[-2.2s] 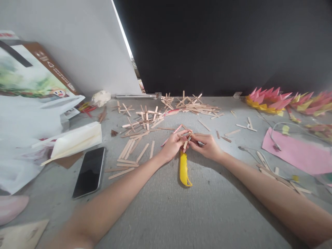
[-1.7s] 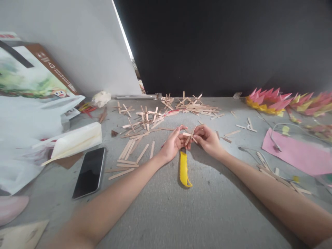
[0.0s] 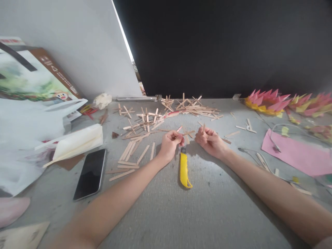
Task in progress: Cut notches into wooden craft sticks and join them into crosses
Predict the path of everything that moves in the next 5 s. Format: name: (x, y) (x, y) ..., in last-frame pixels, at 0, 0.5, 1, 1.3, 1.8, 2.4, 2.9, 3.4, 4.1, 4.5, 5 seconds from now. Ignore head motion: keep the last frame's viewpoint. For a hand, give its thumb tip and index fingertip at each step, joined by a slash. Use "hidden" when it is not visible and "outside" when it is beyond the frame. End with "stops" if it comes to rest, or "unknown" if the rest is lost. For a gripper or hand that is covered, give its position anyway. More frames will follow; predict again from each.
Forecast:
yellow utility knife: (184, 169) (184, 169) (184, 169) (184, 169) (184, 170) (201, 173) (214, 135) (200, 149) stops
wooden craft stick: (204, 129) (199, 127) (186, 134) (184, 134) (182, 135) (182, 141) (186, 142) (185, 142) (188, 144) stops
left hand: (185, 135)/(180, 140) (181, 133)/(178, 137) (179, 131)/(183, 131) (186, 133)/(185, 138) (179, 128)/(177, 127) (182, 130)/(181, 130) (196, 147)/(190, 139) (193, 150)/(187, 134) (193, 153)/(191, 135) stops
right hand: (201, 135)/(202, 134) (201, 130)/(201, 129) (191, 137)/(193, 136) (190, 139)/(191, 139) (181, 165)/(182, 159) (200, 171)/(195, 165) (212, 138)/(207, 134) (202, 152)/(194, 144) stops

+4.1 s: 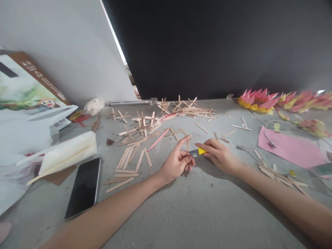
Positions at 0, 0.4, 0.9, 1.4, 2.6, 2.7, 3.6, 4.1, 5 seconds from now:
yellow utility knife: (202, 151) (202, 151) (202, 151) (202, 151) (211, 145) (208, 146) (213, 149) (205, 152) (205, 151)
wooden craft stick: (188, 147) (189, 147) (189, 147) (189, 147) (190, 147) (187, 144) (197, 149) stops
left hand: (194, 155)/(190, 137) (194, 155)/(190, 136) (193, 156)/(190, 137) (192, 157)/(191, 137) (186, 145)/(181, 149) (184, 144)/(181, 148) (193, 151)/(190, 159) stops
right hand: (205, 153)/(195, 146) (206, 153)/(195, 146) (205, 153)/(195, 147) (205, 153)/(195, 146) (211, 149)/(203, 140) (210, 150)/(202, 141) (211, 155)/(205, 149) (207, 153)/(201, 151) (208, 153)/(201, 150)

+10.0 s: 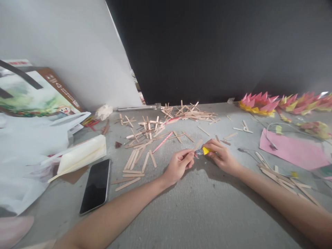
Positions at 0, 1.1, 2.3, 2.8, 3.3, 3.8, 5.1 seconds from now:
wooden craft stick: (197, 147) (197, 148) (189, 142) stops
left hand: (193, 152)/(196, 159) (194, 152)/(196, 161) (188, 146)/(189, 153) (187, 145)/(188, 152) (186, 145)/(187, 151) (187, 146)/(188, 152) (189, 149)/(191, 155)
right hand: (208, 152)/(201, 151) (208, 153)/(201, 152) (215, 156)/(200, 148) (213, 157)/(201, 146) (212, 157)/(202, 147) (212, 155)/(203, 144) (209, 154)/(200, 145)

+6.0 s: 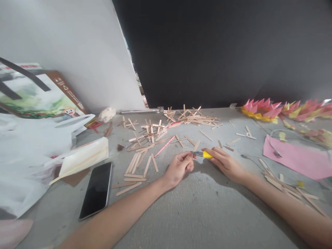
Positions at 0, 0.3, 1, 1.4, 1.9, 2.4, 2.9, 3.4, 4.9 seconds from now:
yellow utility knife: (207, 155) (208, 156) (209, 156) (212, 155) (211, 147) (215, 150) (210, 156) stops
wooden craft stick: (196, 147) (197, 148) (198, 150) (191, 146) (190, 145) (189, 146) (196, 153) stops
left hand: (193, 153)/(196, 160) (194, 154)/(196, 162) (195, 155)/(197, 164) (189, 151)/(192, 157) (189, 151)/(191, 153) (190, 152)/(187, 158) (193, 155)/(194, 165) stops
right hand: (211, 158)/(202, 150) (212, 159)/(202, 151) (213, 160)/(203, 151) (216, 158)/(206, 149) (214, 150)/(210, 144) (217, 154)/(212, 150) (212, 159)/(206, 155) stops

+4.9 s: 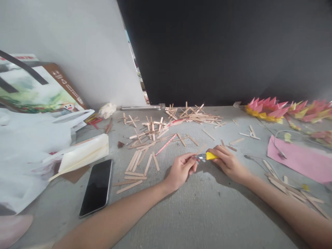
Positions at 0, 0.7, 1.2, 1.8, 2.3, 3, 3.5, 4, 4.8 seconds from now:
yellow utility knife: (211, 156) (210, 156) (210, 156) (210, 155) (210, 156) (211, 156) (212, 153) (215, 150) (212, 164)
wooden craft stick: (201, 151) (199, 150) (199, 151) (198, 150) (200, 150) (201, 151) (194, 146) (187, 152) (189, 156)
left hand: (198, 156)/(198, 165) (197, 156)/(199, 164) (197, 156)/(198, 164) (196, 155)/(197, 163) (197, 156)/(198, 164) (197, 157)/(198, 165) (193, 153)/(194, 159) (192, 153)/(189, 156) (200, 160)/(196, 161)
right hand: (214, 159)/(206, 154) (213, 158)/(206, 154) (213, 158)/(206, 154) (212, 158)/(204, 152) (212, 158)/(205, 154) (213, 158)/(204, 152) (215, 155)/(208, 152) (218, 154)/(211, 149) (201, 165)/(205, 172)

